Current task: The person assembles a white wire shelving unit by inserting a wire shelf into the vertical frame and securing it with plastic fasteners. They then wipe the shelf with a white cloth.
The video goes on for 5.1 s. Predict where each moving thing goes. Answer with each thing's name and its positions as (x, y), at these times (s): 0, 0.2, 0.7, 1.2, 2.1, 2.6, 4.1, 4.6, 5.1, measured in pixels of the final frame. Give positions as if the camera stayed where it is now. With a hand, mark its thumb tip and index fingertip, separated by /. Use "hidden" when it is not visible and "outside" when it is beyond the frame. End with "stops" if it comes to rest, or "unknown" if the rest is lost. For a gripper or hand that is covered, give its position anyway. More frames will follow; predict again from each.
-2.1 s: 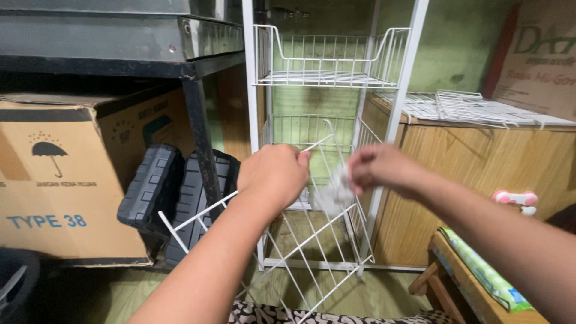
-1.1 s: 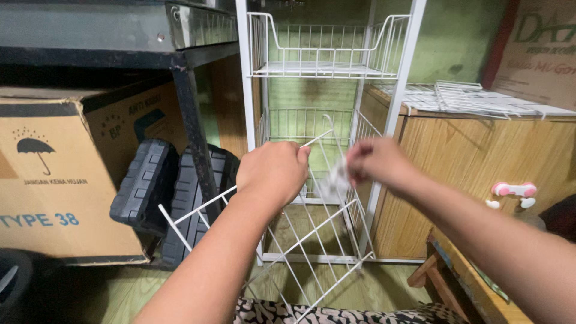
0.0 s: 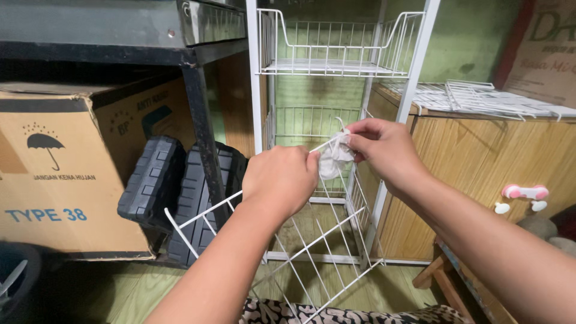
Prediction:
white cloth wipe: (335, 155) (341, 156) (325, 136) (332, 141) (336, 131) (340, 149) (347, 173) (358, 216) (342, 174)
left hand: (316, 155)/(302, 171) (315, 155)/(303, 172) (321, 156)/(309, 171) (326, 156)/(314, 172) (323, 154)/(314, 172) (324, 155)/(315, 171) (327, 159)/(317, 176) (328, 157)/(317, 174) (321, 154)/(310, 172)
right hand: (349, 138)/(346, 134) (360, 139)/(351, 136) (341, 129)/(337, 121) (349, 125)/(345, 120) (359, 107)/(349, 117) (347, 127)/(345, 134) (364, 162)/(361, 166) (370, 204)/(369, 208) (356, 156)/(354, 160)

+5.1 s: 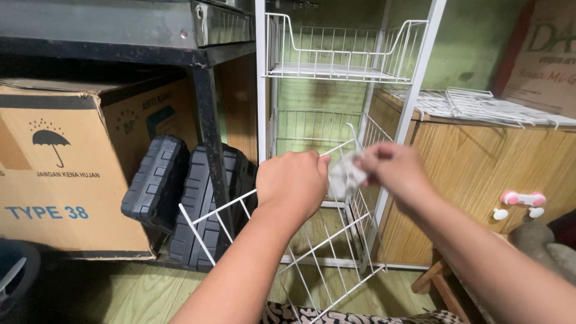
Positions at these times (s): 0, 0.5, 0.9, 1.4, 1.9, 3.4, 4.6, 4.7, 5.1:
white wire shelf panel: (301, 247) (291, 249) (303, 248) (306, 249) (303, 249) (305, 237) (315, 251) stops
white cloth wipe: (346, 176) (336, 156) (356, 124) (354, 142) (347, 138) (376, 148) (334, 172) (349, 170) (329, 174)
left hand: (327, 156)/(315, 175) (315, 156)/(305, 172) (329, 157)/(317, 175) (336, 161)/(325, 176) (329, 157)/(317, 176) (301, 164)/(287, 177) (325, 172)/(314, 188) (325, 173)/(312, 189) (320, 172)/(310, 188)
right hand: (360, 159)/(357, 163) (348, 141)/(349, 142) (382, 100)/(371, 107) (355, 123)/(360, 133) (343, 119)/(348, 138) (390, 134)/(384, 140) (345, 177)/(329, 162) (351, 169)/(342, 161) (338, 178)/(324, 167)

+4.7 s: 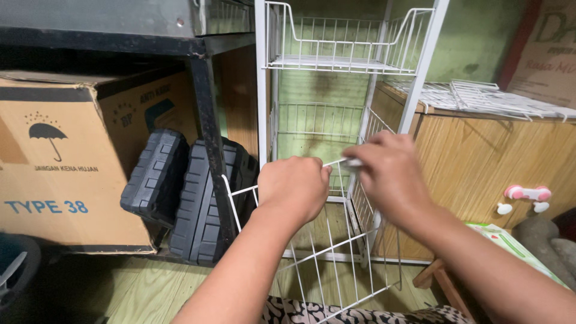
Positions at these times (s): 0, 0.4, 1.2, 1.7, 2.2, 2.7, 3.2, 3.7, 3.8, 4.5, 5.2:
white wire shelf panel: (317, 245) (316, 247) (306, 242) (305, 246) (303, 245) (305, 244) (305, 247) (311, 245) stops
white cloth wipe: (353, 164) (332, 168) (359, 150) (354, 144) (345, 143) (352, 139) (348, 143) (334, 163) (328, 164) (306, 172) (306, 178)
left hand: (328, 167)/(314, 183) (323, 166)/(312, 183) (310, 164)/(299, 179) (309, 165)/(300, 178) (306, 166)/(299, 179) (307, 166)/(297, 181) (309, 167)/(299, 182) (305, 190)/(278, 195) (301, 187)/(277, 187) (302, 192)/(281, 194) (314, 210)/(284, 157)
right hand: (355, 163)/(345, 155) (341, 172)/(327, 160) (370, 164)/(351, 136) (371, 182)/(348, 140) (369, 184)/(338, 148) (375, 189)/(352, 142) (368, 177)/(348, 131) (355, 175)/(335, 149) (346, 178)/(322, 154) (334, 204)/(300, 166) (337, 197)/(304, 166)

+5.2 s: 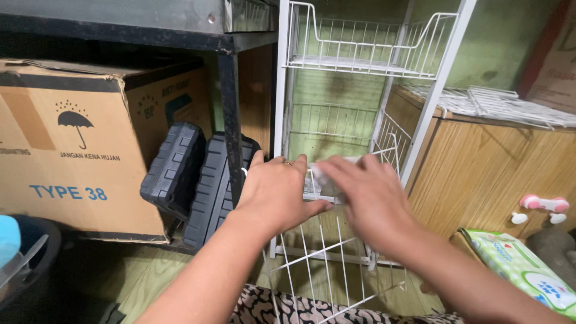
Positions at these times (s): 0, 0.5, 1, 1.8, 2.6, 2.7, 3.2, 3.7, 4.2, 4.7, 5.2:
white wire shelf panel: (326, 245) (336, 251) (334, 249) (329, 244) (342, 251) stops
white cloth wipe: (322, 176) (331, 188) (351, 177) (357, 155) (348, 189) (352, 189) (352, 191) (350, 192) (356, 195) (364, 190) (357, 191)
left hand: (329, 209)/(301, 155) (337, 221)/(306, 185) (334, 221)/(303, 185) (328, 214)/(297, 183) (337, 219)/(310, 196) (340, 218)/(313, 194) (338, 217)/(316, 193) (338, 215)/(311, 195) (339, 214)/(315, 195) (339, 215)/(312, 197) (335, 216)/(308, 196)
right hand: (352, 198)/(321, 165) (331, 184)/(326, 173) (366, 171)/(353, 164) (358, 150)/(356, 144) (350, 175)/(345, 173) (344, 178)/(351, 185) (345, 181)/(345, 186) (356, 184)/(346, 181) (348, 184)/(340, 176) (363, 178)/(357, 176) (355, 173)/(360, 174)

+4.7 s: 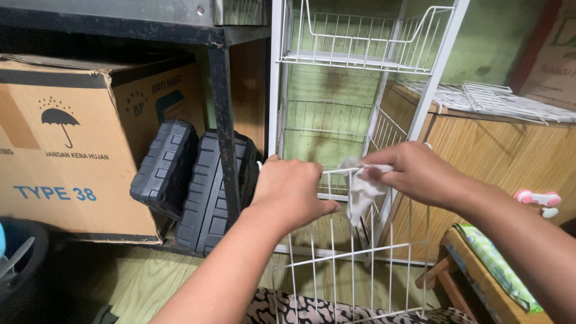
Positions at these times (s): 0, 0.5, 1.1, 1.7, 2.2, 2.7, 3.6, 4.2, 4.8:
white wire shelf panel: (340, 250) (338, 252) (322, 237) (334, 247) (331, 247) (332, 247) (336, 247) (330, 242) (327, 241)
white cloth wipe: (362, 188) (355, 189) (379, 123) (377, 179) (369, 172) (370, 179) (382, 181) (372, 174) (359, 181)
left hand: (337, 214)/(309, 195) (333, 214)/(305, 194) (311, 203)/(281, 188) (328, 210)/(304, 189) (328, 208)/(303, 193) (330, 208)/(306, 191) (332, 209)/(307, 191) (327, 206)/(302, 189) (328, 208)/(298, 177)
right hand: (361, 176)/(355, 174) (353, 171)/(358, 172) (400, 113)/(391, 112) (365, 168)/(368, 169) (367, 167)/(359, 160) (382, 183)/(366, 163) (395, 180)/(381, 156) (395, 171)/(376, 148) (384, 179)/(357, 151)

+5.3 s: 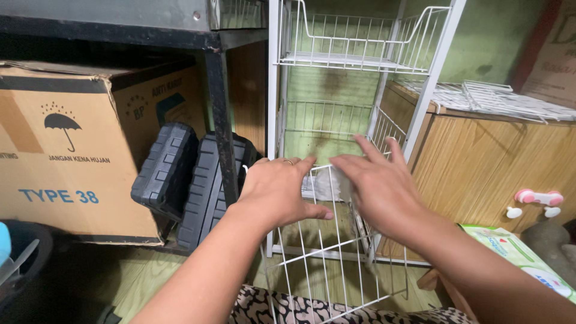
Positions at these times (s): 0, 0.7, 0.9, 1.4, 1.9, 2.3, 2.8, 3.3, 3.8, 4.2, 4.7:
white wire shelf panel: (326, 243) (333, 250) (332, 254) (333, 252) (331, 252) (332, 251) (329, 247) (333, 252) (325, 240) (320, 238) (304, 238)
white cloth wipe: (335, 184) (368, 192) (383, 196) (361, 192) (336, 191) (365, 195) (377, 181) (361, 191) (436, 151) (376, 170) (366, 136)
left hand: (329, 221)/(307, 158) (339, 227)/(314, 177) (342, 229)/(315, 181) (336, 229)/(306, 174) (336, 227)/(301, 185) (338, 226)/(303, 193) (328, 222)/(292, 191) (338, 227)/(303, 196) (317, 212)/(286, 182) (300, 206)/(273, 170) (335, 178)/(330, 123)
right hand: (364, 185)/(334, 157) (408, 192)/(369, 155) (395, 190)/(379, 159) (394, 196)/(363, 157) (362, 188)/(340, 167) (374, 176)/(361, 167) (397, 167)/(380, 153) (374, 176)/(363, 171) (462, 141)/(451, 134) (387, 157)/(382, 152) (391, 130)/(392, 128)

